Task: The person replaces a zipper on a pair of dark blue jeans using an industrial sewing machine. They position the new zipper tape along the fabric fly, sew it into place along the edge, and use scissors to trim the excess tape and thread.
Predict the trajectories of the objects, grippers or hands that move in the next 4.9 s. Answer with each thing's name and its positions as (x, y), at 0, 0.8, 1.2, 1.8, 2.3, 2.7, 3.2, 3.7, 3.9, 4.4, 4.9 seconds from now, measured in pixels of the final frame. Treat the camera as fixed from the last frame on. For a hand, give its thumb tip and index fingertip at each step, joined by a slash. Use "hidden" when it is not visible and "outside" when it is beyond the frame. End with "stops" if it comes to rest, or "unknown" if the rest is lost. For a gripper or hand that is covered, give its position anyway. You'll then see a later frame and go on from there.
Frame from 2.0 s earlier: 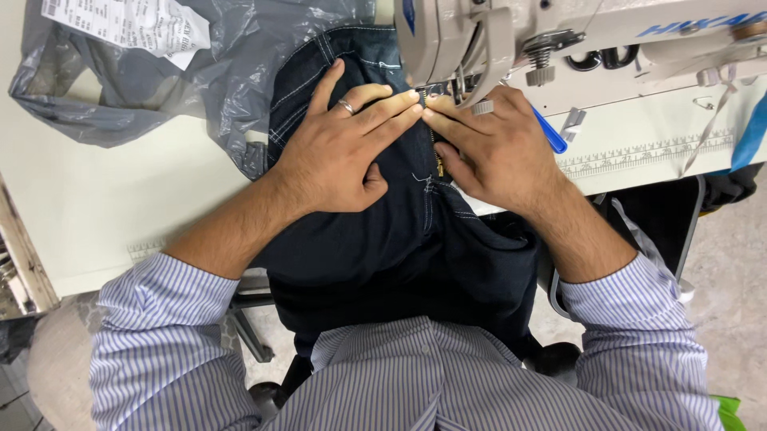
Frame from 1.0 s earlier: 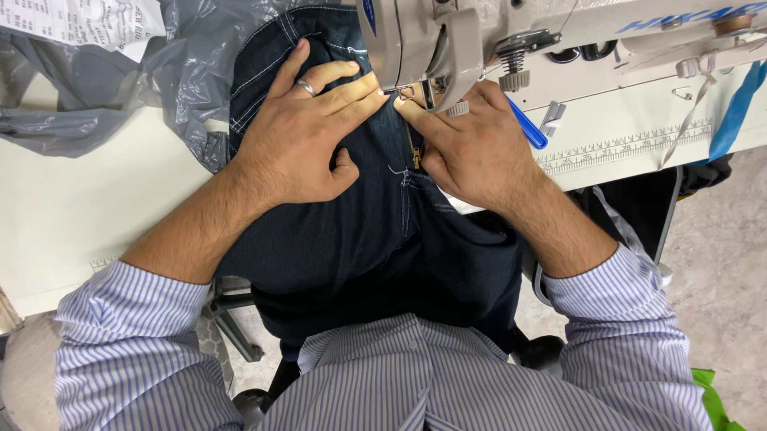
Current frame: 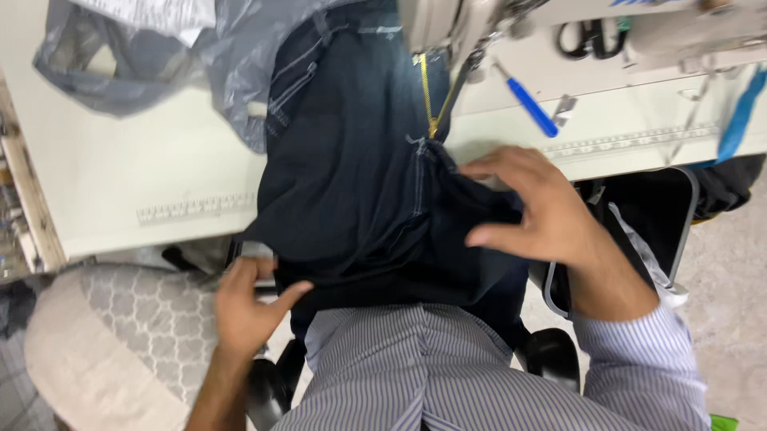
dark blue jeans: (366, 186) (328, 198) (285, 125) (296, 92) (296, 92) (298, 91) (297, 89) (304, 89) stops
left hand: (312, 285)/(272, 264) (332, 115)/(309, 93) (406, 164)/(413, 141) (399, 137)/(407, 123) (396, 144)/(413, 126) (397, 133)/(421, 115) (415, 127)/(406, 119) (413, 95)/(429, 91) (414, 96)/(424, 99) (413, 105)/(424, 113) (425, 100)/(433, 100)
right hand: (471, 233)/(465, 172) (448, 183)/(443, 181) (404, 197)/(399, 176) (427, 114)/(431, 102) (421, 111)/(422, 102) (429, 115)/(426, 115) (436, 114)/(432, 117) (440, 114)/(437, 117) (444, 111)/(441, 116) (447, 110)/(446, 116) (442, 117)/(439, 122)

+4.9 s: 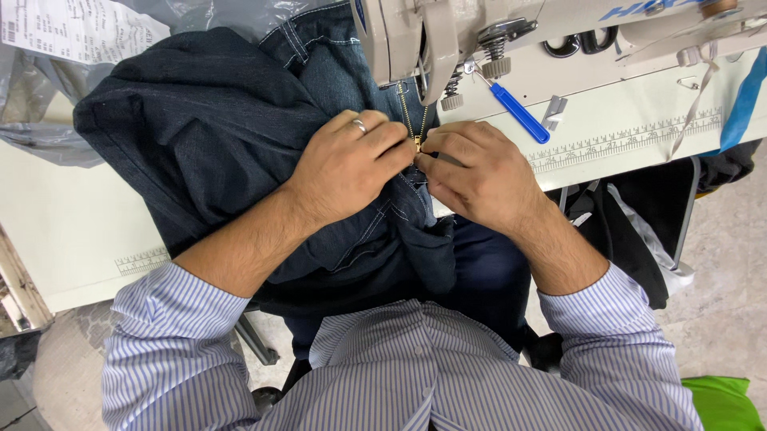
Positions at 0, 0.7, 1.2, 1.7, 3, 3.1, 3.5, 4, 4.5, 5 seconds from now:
dark blue jeans: (276, 153) (273, 146) (274, 138) (273, 138) (273, 135) (271, 136) (264, 130) (252, 137) (248, 133) (249, 130)
left hand: (404, 149)/(413, 145) (410, 142)/(408, 129) (413, 136)/(412, 132) (413, 142)/(406, 136) (415, 137)/(412, 128) (414, 137)/(412, 128) (395, 135)/(403, 130) (360, 138)/(388, 95) (353, 135)/(384, 96) (352, 136)/(379, 96)

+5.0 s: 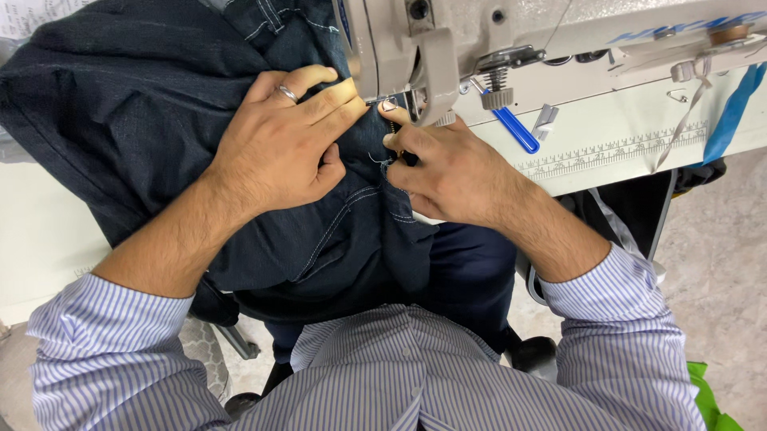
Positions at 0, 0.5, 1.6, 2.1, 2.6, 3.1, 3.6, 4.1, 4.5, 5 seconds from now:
dark blue jeans: (213, 138) (214, 136) (200, 145) (203, 146) (205, 140) (197, 136) (189, 120) (196, 124) (201, 126) (218, 124)
left hand: (332, 146)/(362, 102) (331, 145)/(356, 100) (326, 150)/(366, 104) (323, 149)/(362, 100) (321, 148)/(360, 97) (344, 150)/(358, 101) (357, 139)/(365, 109) (350, 103)/(361, 100) (353, 109)/(362, 103) (354, 100)/(356, 107)
right hand: (413, 182)/(402, 180) (414, 175)/(402, 170) (406, 170)/(399, 164) (405, 170)/(398, 161) (410, 168)/(397, 155) (403, 163)/(392, 151) (400, 162)/(386, 144) (398, 158)/(386, 140) (400, 163)/(388, 144) (404, 162)/(391, 146)

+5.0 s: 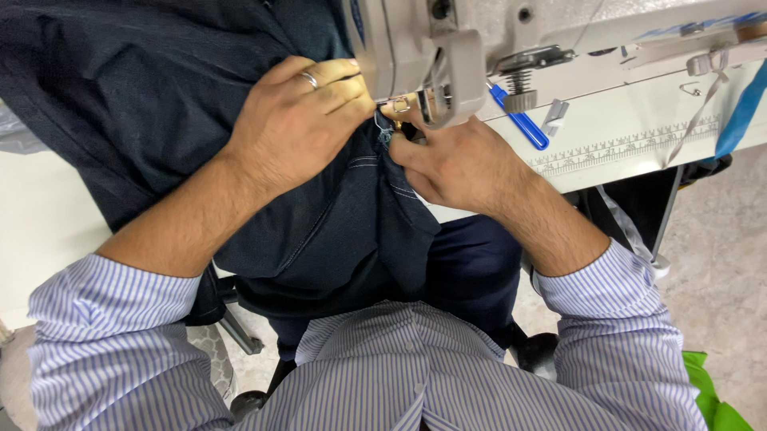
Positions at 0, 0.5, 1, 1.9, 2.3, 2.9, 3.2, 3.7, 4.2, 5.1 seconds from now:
dark blue jeans: (222, 126) (224, 123) (209, 142) (221, 178) (223, 159) (219, 144) (218, 146) (221, 147) (222, 146) (227, 142)
left hand: (361, 99)/(364, 105) (372, 96)/(363, 104) (362, 147)/(364, 103) (384, 176)/(382, 177) (369, 151)/(383, 140) (369, 145)/(380, 127) (378, 148)/(383, 126) (359, 144)/(373, 112) (360, 145)/(374, 107) (366, 139)/(369, 105)
right hand: (411, 161)/(399, 145) (414, 157)/(396, 134) (418, 158)/(400, 142) (420, 161)/(401, 145) (420, 148)/(398, 146) (414, 145)/(391, 137) (412, 144)/(385, 128) (406, 148)/(382, 119) (406, 144)/(378, 115) (414, 141)/(384, 105)

